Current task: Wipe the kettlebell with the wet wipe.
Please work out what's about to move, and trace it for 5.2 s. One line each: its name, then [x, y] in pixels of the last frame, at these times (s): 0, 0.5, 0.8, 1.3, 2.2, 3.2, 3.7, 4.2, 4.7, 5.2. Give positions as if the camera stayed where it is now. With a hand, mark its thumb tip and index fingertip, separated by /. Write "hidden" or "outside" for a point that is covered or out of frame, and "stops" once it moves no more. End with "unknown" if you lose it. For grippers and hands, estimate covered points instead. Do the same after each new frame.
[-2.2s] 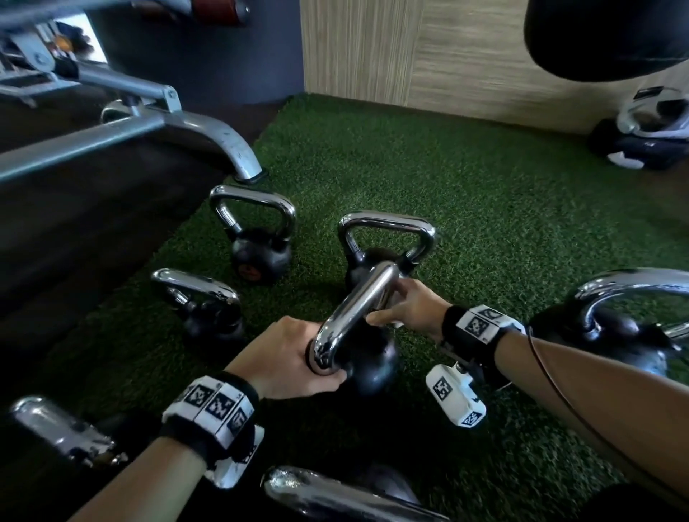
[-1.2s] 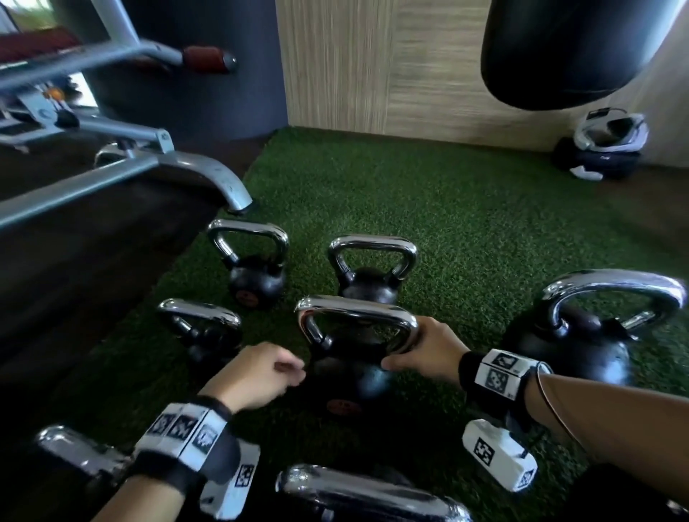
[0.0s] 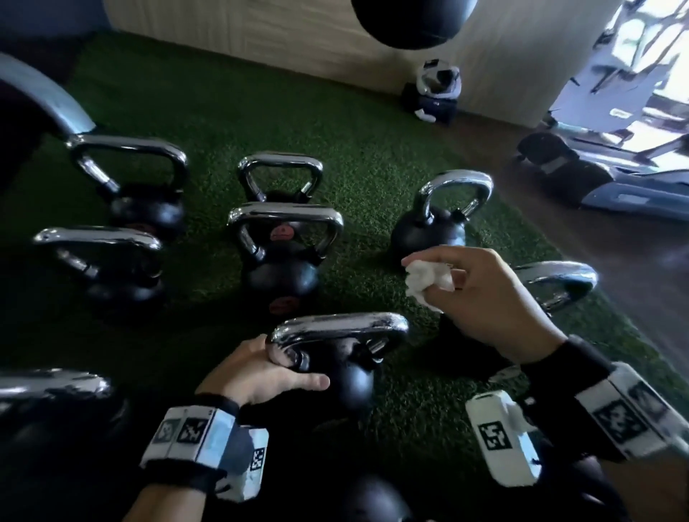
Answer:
black kettlebell with chrome handle: [334, 368] [328, 364] [320, 369] [323, 365] [330, 364] [348, 394] [348, 394] [338, 371] stops
white wet wipe: [426, 282] [389, 291] [357, 323] [361, 313] [400, 353] [375, 326] [350, 308] [354, 322] [270, 334] [276, 370]
left hand: [330, 384]/[301, 370] [322, 385]/[314, 332] [323, 386]/[303, 347] [329, 389]/[296, 364] [327, 389]/[291, 364] [357, 299]/[374, 297] [344, 316]/[362, 285] [351, 322]/[359, 314] [266, 347]/[270, 324] [278, 379]/[276, 358]
right hand: [415, 291]/[402, 265] [383, 307]/[376, 271] [349, 323]/[346, 315] [367, 305]/[359, 304] [397, 339]/[392, 332] [385, 325]/[388, 312] [410, 327]/[415, 300] [359, 366]/[358, 340] stops

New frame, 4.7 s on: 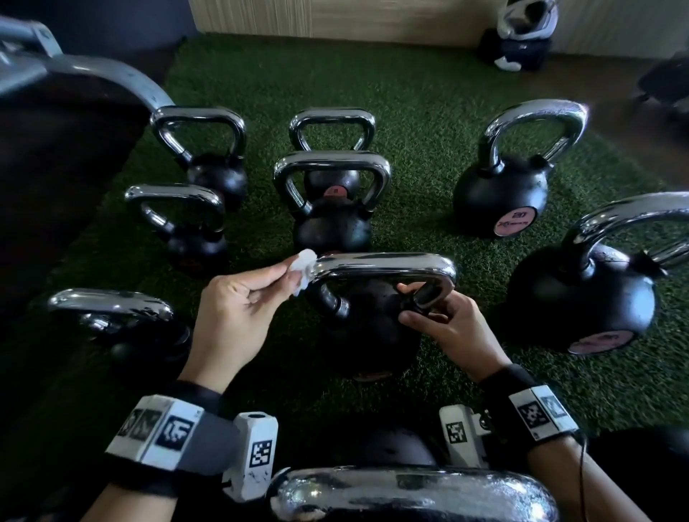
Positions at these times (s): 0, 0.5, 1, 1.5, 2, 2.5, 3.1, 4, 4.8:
black kettlebell with chrome handle: [372, 314] [372, 314] [388, 311] [388, 306] [386, 306] [386, 308] [390, 295] [392, 324] [389, 313]
white wet wipe: [303, 268] [315, 311] [340, 284] [363, 270] [366, 242] [378, 251] [402, 345] [375, 286] [457, 243]
left hand: [299, 280]/[303, 259] [316, 318]/[316, 300] [351, 272]/[344, 283] [361, 274]/[357, 264] [371, 245]/[366, 231] [379, 266]/[370, 247] [404, 360]/[396, 344] [374, 304]/[360, 278] [376, 360]/[356, 269]
right hand: [405, 317]/[405, 291] [406, 317]/[405, 289] [419, 371]/[429, 351] [398, 322]/[399, 287] [394, 319]/[392, 283] [394, 320]/[393, 282] [402, 320]/[394, 284] [437, 285]/[435, 270] [457, 252]/[468, 232]

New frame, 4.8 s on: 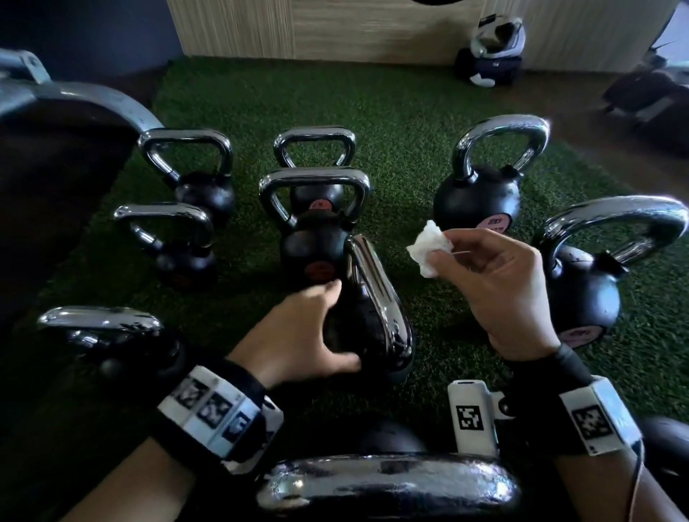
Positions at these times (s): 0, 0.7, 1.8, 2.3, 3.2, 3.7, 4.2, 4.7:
black kettlebell with chrome handle: [371, 317] [371, 317] [366, 301] [363, 306] [363, 310] [359, 318] [362, 315] [365, 316]
white wet wipe: [428, 249] [391, 271] [378, 226] [371, 252] [364, 321] [324, 329] [367, 315] [379, 283]
left hand: [361, 363]/[339, 277] [376, 370]/[369, 288] [383, 351]/[372, 282] [378, 344]/[377, 276] [373, 366]/[380, 299] [370, 376]/[367, 289] [378, 377]/[380, 291] [376, 376]/[374, 281]
right hand: [429, 257]/[438, 238] [384, 277]/[390, 262] [385, 249]/[378, 235] [364, 273]/[365, 257] [366, 324]/[356, 315] [356, 335]/[344, 329] [361, 316]/[366, 305] [364, 308]/[381, 288]

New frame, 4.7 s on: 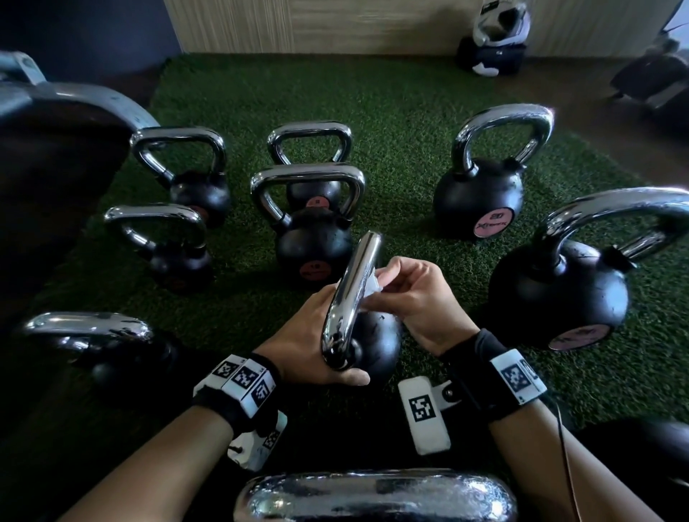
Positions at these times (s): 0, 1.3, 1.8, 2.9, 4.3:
black kettlebell with chrome handle: [360, 317] [359, 318] [350, 316] [340, 321] [340, 321]
black kettlebell with chrome handle: [375, 495] [375, 495] [375, 495] outside outside
white wet wipe: [371, 284] [391, 266] [399, 280] [544, 416] outside
left hand: [371, 380]/[368, 281] [373, 381]/[342, 279] [331, 350]/[317, 341] [290, 474]/[326, 423] outside/[325, 480]
right hand: [356, 310]/[374, 290] [380, 272]/[386, 252] [362, 301]/[372, 285] [533, 449]/[496, 392] outside

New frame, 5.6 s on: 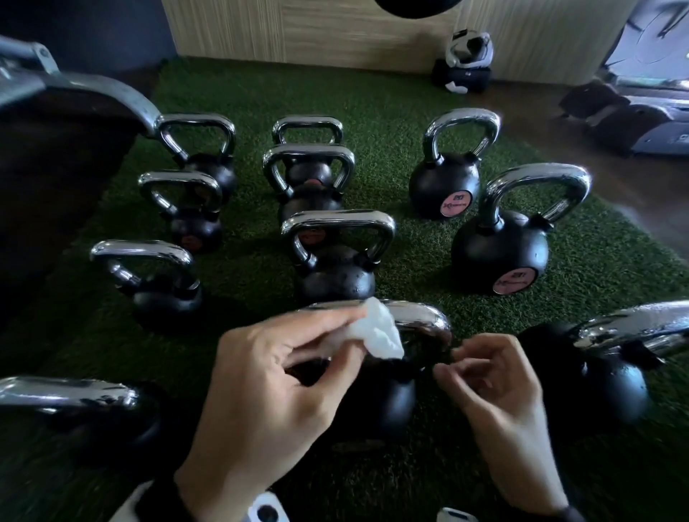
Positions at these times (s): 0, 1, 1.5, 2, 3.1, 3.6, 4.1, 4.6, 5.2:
black kettlebell with chrome handle: [371, 377] [364, 373] [357, 373] [369, 358] [358, 361] [360, 362] [359, 362] [358, 357] [348, 366]
white wet wipe: [374, 328] [319, 313] [277, 354] [299, 321] [339, 272] [353, 322] [360, 356] [361, 418] [348, 312]
left hand: [362, 351]/[372, 319] [296, 338]/[291, 309] [283, 373]/[286, 356] [310, 337]/[307, 349] [343, 294]/[344, 282] [347, 342]/[344, 333] [357, 380]/[344, 369] [356, 429]/[359, 417] [347, 335]/[340, 326]
right hand: [435, 376]/[459, 351] [388, 369]/[397, 346] [387, 369]/[397, 347] [390, 417]/[412, 401] [362, 367]/[368, 321] [358, 362]/[364, 322] [357, 359]/[365, 326] [360, 366]/[366, 332] [383, 352]/[386, 311]

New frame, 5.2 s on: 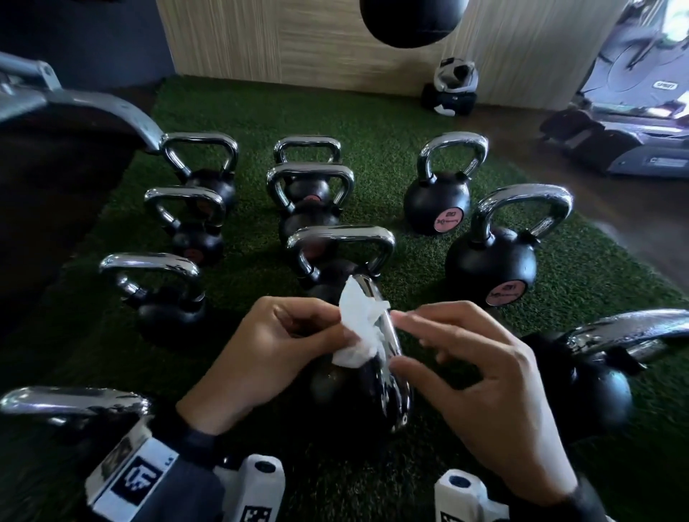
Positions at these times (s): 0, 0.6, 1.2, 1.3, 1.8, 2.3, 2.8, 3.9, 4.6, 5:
black kettlebell with chrome handle: [361, 371] [366, 366] [372, 372] [368, 368] [373, 362] [372, 344] [361, 351] [357, 371] [360, 370] [364, 369]
white wet wipe: [360, 321] [429, 324] [425, 344] [415, 335] [389, 296] [393, 271] [379, 286] [363, 405] [363, 350] [386, 314]
left hand: [360, 342]/[351, 334] [339, 404]/[352, 329] [387, 434]/[355, 335] [378, 432]/[368, 326] [380, 423]/[382, 326] [384, 398]/[380, 328] [370, 403]/[370, 334] [365, 453]/[378, 339] [361, 446]/[376, 343] [365, 445]/[362, 326]
right hand: [394, 357]/[397, 319] [428, 345]/[438, 321] [423, 352]/[426, 333] [414, 339]/[416, 324] [384, 299]/[382, 297] [397, 276]/[393, 258] [390, 305]/[381, 291] [365, 394]/[353, 397] [350, 373]/[352, 355] [371, 336]/[386, 330]

